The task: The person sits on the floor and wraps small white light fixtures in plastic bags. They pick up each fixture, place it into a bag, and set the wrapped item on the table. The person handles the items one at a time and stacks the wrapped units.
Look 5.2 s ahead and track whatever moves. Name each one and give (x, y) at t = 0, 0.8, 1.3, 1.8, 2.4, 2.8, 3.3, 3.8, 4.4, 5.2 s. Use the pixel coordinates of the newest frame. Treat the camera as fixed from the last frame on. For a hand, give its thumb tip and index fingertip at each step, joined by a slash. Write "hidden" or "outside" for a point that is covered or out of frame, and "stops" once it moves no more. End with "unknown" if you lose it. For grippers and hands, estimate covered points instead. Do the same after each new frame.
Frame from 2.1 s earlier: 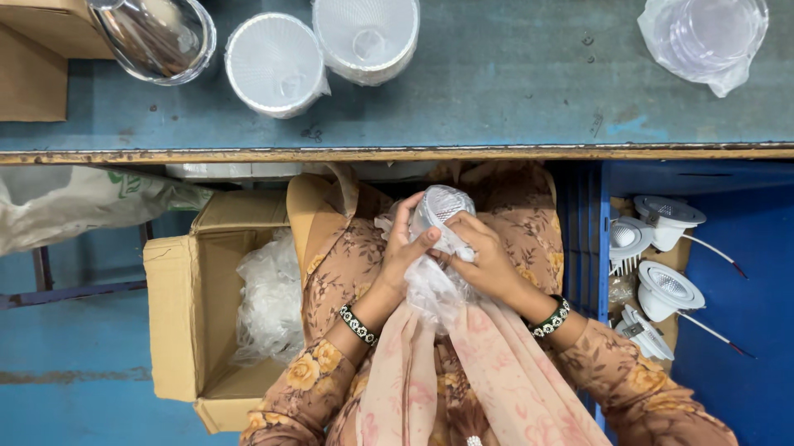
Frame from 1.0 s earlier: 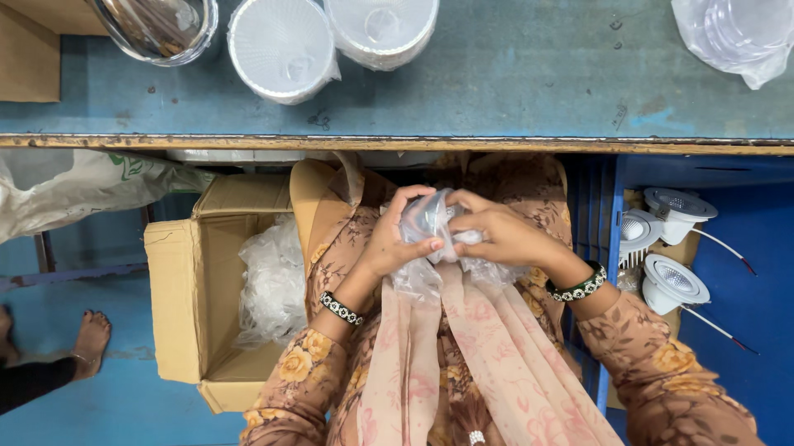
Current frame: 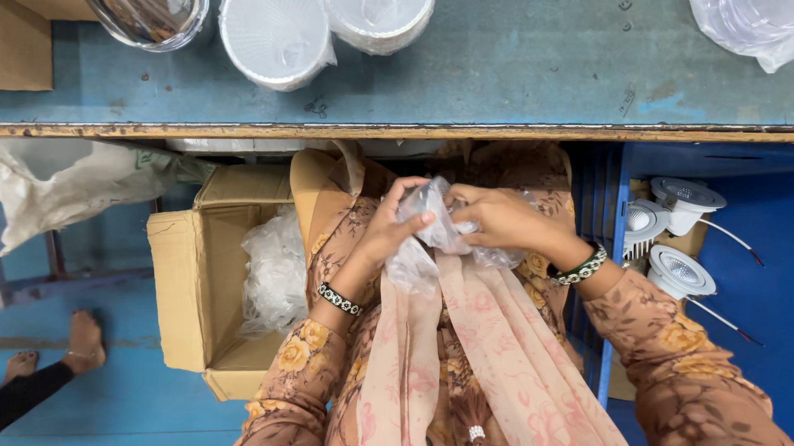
chrome reflector cone: (431, 213) (416, 195) (613, 1) outside hidden hidden hidden hidden hidden hidden
crumpled clear plastic bags: (412, 263) (402, 235) (372, 199) (387, 192) (427, 222) (421, 214) (450, 208) (398, 230) (254, 241) hidden
clear plastic wrapper wad: (494, 251) (449, 238) (641, 117) (557, 140) (462, 166) hidden hidden hidden hidden hidden
left hand: (432, 216)/(428, 187) (383, 192)/(385, 191) (335, 185)/(339, 181) (349, 181)/(354, 180) (421, 170)/(430, 169) (393, 153)/(402, 145) (479, 264)/(464, 183) (414, 231)/(410, 209) (266, 238)/(259, 233) (256, 232)/(233, 243)
right hand: (462, 241)/(452, 227) (434, 216)/(437, 212) (702, 41)/(680, 53) outside (446, 164)/(437, 136) (395, 253)/(414, 182) (452, 185)/(438, 172) (431, 190)/(386, 202) (424, 207)/(410, 208) (411, 214)/(404, 214)

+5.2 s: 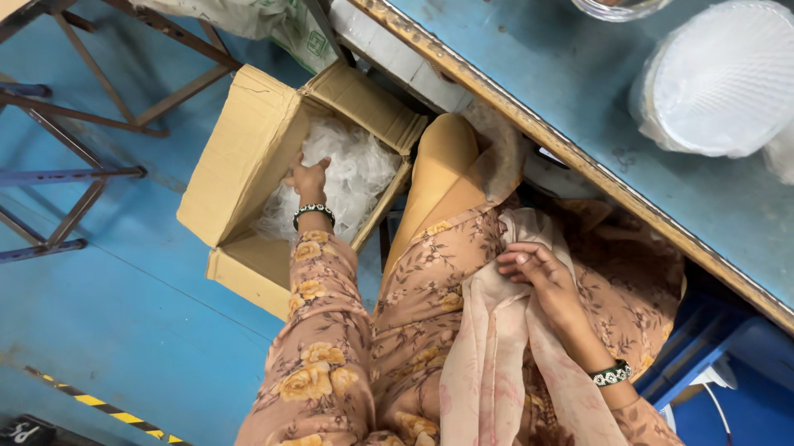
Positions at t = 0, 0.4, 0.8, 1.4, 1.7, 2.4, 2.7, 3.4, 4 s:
chrome reflector cone: outside outside outside outside outside outside outside (689, 295) (611, 303)
clear plastic bag: hidden hidden hidden outside outside outside outside (676, 286) (603, 301)
left hand: (330, 158)/(299, 152) (345, 155)/(328, 145) (385, 113)/(375, 99) (490, 176)/(485, 157) (549, 214)/(551, 196) (609, 234)/(617, 220) (619, 241)/(629, 227) (651, 282)/(664, 239) (605, 318)/(602, 270)
right hand: (522, 256)/(509, 249) (531, 264)/(521, 252) (767, 213)/outside outside outside outside outside (638, 312)/(674, 316) (600, 311)/(608, 296)

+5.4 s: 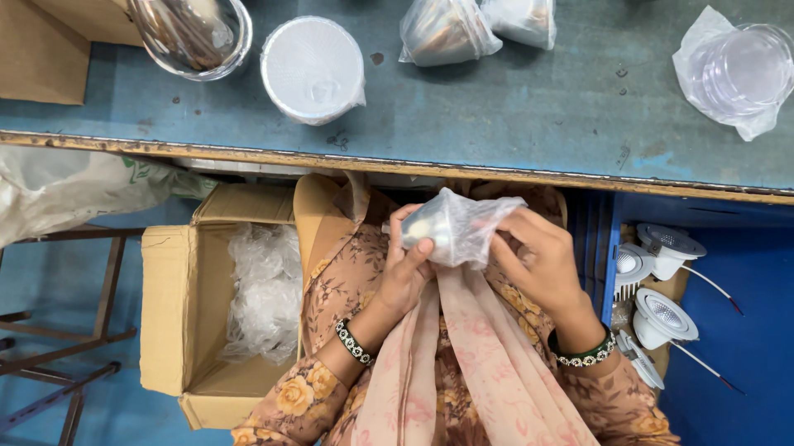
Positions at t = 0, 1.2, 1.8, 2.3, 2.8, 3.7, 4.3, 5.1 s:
chrome reflector cone: (437, 232) (447, 211) (472, 218) hidden hidden hidden hidden hidden
chrome reflector cone: (522, 19) (522, 19) (522, 19) (522, 19) (522, 19) (477, 237) (444, 232) (426, 228)
clear plastic bag: (469, 227) (465, 218) (384, 202) (355, 230) (371, 261) (439, 299) (432, 307) (432, 289)
left hand: (423, 241)/(421, 210) (414, 221)/(415, 207) (331, 191)/(330, 189) (303, 198)/(304, 196) (330, 219)/(332, 213) (443, 243)/(458, 224) (432, 241)/(424, 214) (411, 219)/(410, 207)
right hand: (492, 239)/(487, 222) (468, 230)/(463, 236) (507, 229)/(496, 232) unknown

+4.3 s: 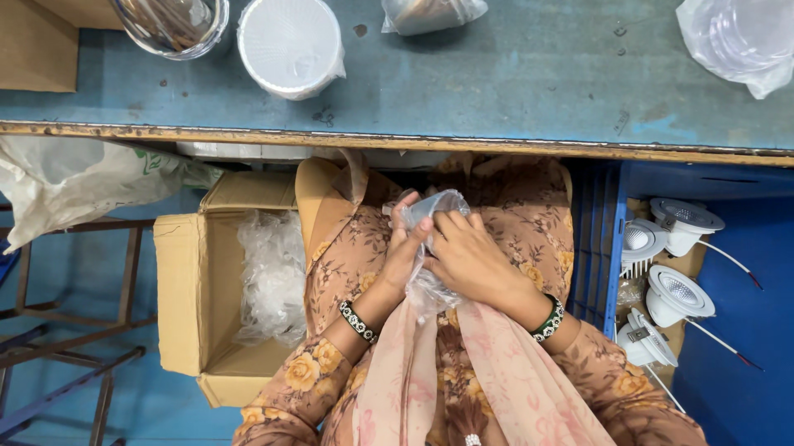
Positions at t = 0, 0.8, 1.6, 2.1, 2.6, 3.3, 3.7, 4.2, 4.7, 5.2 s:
chrome reflector cone: (434, 211) (411, 207) (404, 226) hidden hidden hidden hidden hidden hidden hidden
chrome reflector cone: (431, 12) (431, 12) (431, 12) (431, 12) (431, 12) outside (475, 17) outside (592, 2) (440, 228)
clear plastic bag: (429, 287) (429, 270) (383, 226) (399, 225) (399, 228) (394, 235) (400, 235) (402, 237) (410, 254) (427, 280)
left hand: (426, 222)/(419, 196) (405, 201)/(405, 190) (368, 201)/(371, 203) (367, 192)/(372, 193) (373, 186)/(378, 190) (385, 194)/(377, 188) (393, 193)/(386, 189) (394, 196)/(389, 193) (412, 209)/(414, 203) (442, 227)/(439, 198)
right hand: (428, 266)/(431, 235) (444, 235)/(435, 222) (442, 234)/(438, 222) unknown

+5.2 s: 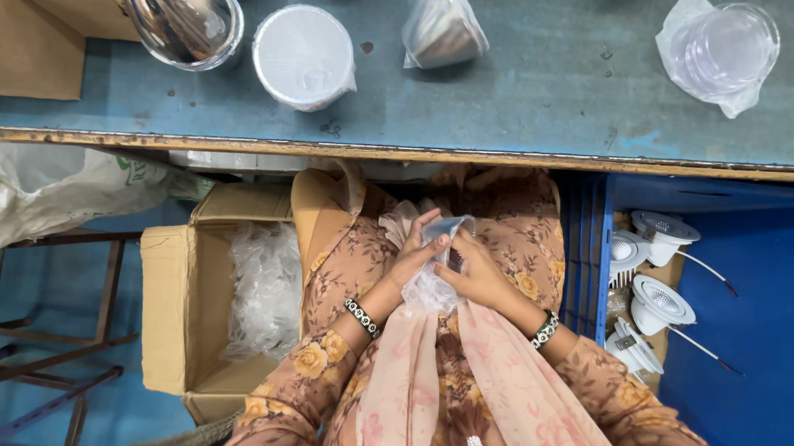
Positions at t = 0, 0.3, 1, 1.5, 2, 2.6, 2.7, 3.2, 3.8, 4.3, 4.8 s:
chrome reflector cone: (447, 237) (444, 227) (433, 217) (424, 215) (422, 216) (430, 210) (429, 208) outside hidden hidden hidden
chrome reflector cone: (444, 35) (444, 35) (444, 35) (444, 35) (444, 35) (444, 35) (444, 35) (444, 35) (444, 35) (487, 16) (498, 2)
chrome reflector cone: hidden hidden hidden hidden hidden hidden hidden hidden hidden (482, 26) (493, 12)
clear plastic bag: (429, 289) (433, 285) (426, 268) (419, 263) (424, 262) (412, 244) (407, 238) (415, 231) (417, 232) (409, 245) (408, 245)
left hand: (446, 236)/(442, 209) (443, 231)/(435, 212) (430, 215)/(422, 204) (418, 214)/(413, 205) (414, 211)/(415, 207) (398, 204)/(397, 206) (389, 202)/(389, 202) (390, 191)/(390, 194) (404, 197)/(397, 203) (412, 204)/(406, 194) (412, 206)/(409, 198)
right hand: (437, 267)/(436, 233) (435, 262)/(435, 227) (447, 242)/(453, 244) (444, 244)/(438, 234) (432, 236)/(433, 227) (446, 216)/(444, 217) (449, 217)/(447, 218) (702, 22)/(708, 18) (559, 13)/outside (478, 47)/(493, 34) (470, 64)/(504, 35)

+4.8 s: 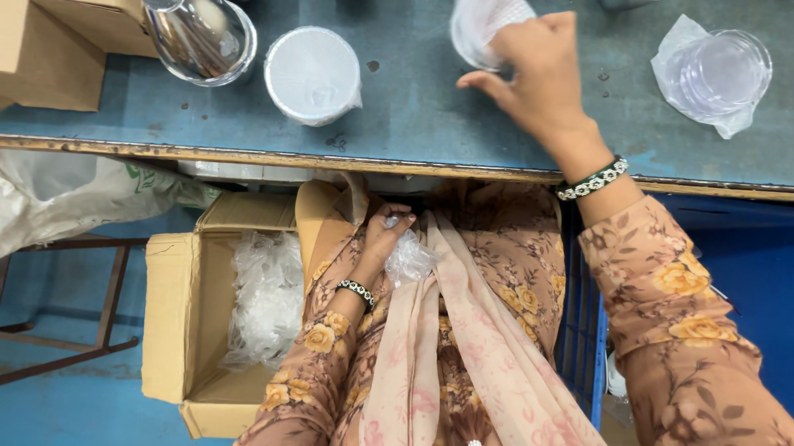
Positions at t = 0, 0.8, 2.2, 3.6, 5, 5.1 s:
chrome reflector cone: (491, 30) (552, 26) (444, 256) (424, 233) stops
clear plastic bag: (408, 256) (416, 278) (442, 318) (417, 297) (432, 292) (434, 290)
left hand: (412, 218)/(410, 211) (425, 230)/(424, 231) (448, 259)/(445, 239) (388, 228)/(432, 253) (407, 227)/(422, 222) (406, 226)/(414, 214)
right hand: (467, 84)/(499, 58) (572, 58)/(569, 58) (440, 268)/(438, 252) (496, 229)/(494, 234) (437, 252)/(431, 248) (436, 253)/(428, 245)

